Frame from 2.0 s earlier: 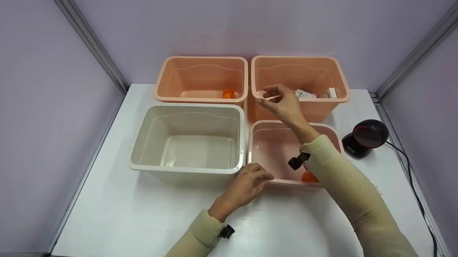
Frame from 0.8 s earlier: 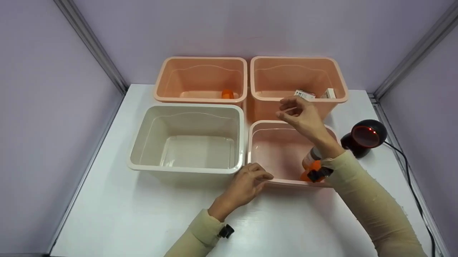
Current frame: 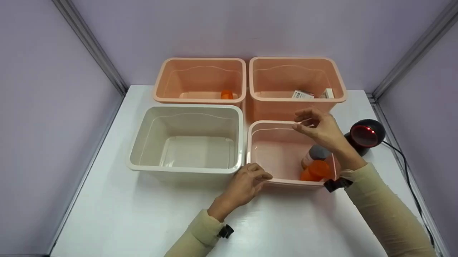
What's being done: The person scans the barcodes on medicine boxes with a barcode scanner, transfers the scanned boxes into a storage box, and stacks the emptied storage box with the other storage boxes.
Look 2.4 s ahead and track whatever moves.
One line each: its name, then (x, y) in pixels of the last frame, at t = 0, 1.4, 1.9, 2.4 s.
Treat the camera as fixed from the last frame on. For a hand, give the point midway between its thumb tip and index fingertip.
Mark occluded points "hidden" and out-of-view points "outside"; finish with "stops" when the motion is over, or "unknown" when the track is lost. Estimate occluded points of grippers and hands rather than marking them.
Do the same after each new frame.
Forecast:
right hand: (294, 120) (318, 153) (319, 157) (314, 148)

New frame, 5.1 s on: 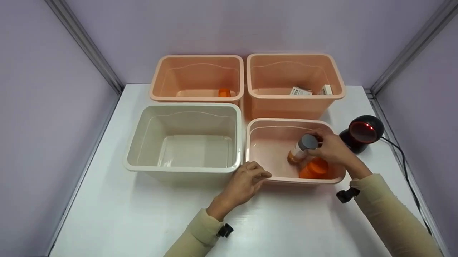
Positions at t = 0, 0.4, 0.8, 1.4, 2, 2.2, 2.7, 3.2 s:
gray-capped medicine bottle with white and orange label: (302, 148) (305, 145) (312, 140) (327, 133) (346, 130) (354, 128) (369, 128) (368, 134)
right hand: (304, 143) (308, 138) (316, 133) (333, 127) (354, 123) (363, 121) (378, 122) (377, 128)

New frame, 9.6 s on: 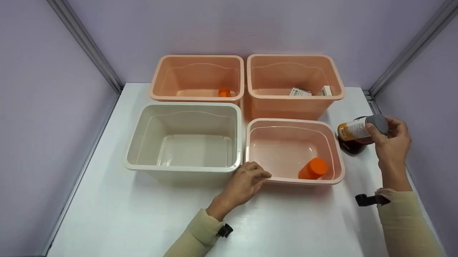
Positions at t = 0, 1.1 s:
gray-capped medicine bottle with white and orange label: (362, 128) (327, 112)
right hand: (372, 121) (335, 103)

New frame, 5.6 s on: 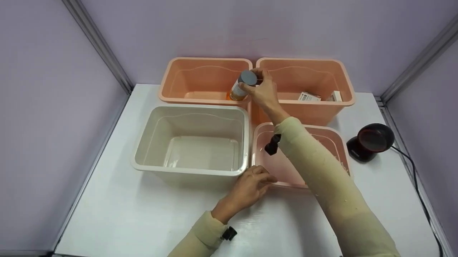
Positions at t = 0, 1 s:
gray-capped medicine bottle with white and orange label: (243, 85) (238, 96)

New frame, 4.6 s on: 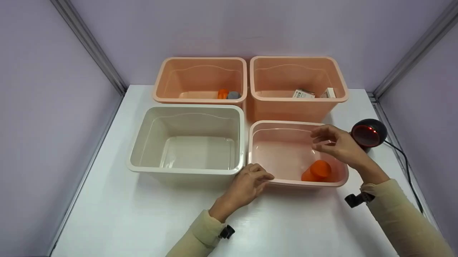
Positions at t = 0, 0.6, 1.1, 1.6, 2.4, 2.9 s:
orange bottle: (316, 171) (316, 171) (315, 172) (305, 166) (296, 157) (295, 159)
right hand: (311, 139) (315, 162) (314, 166) (307, 155) (296, 147) (297, 151)

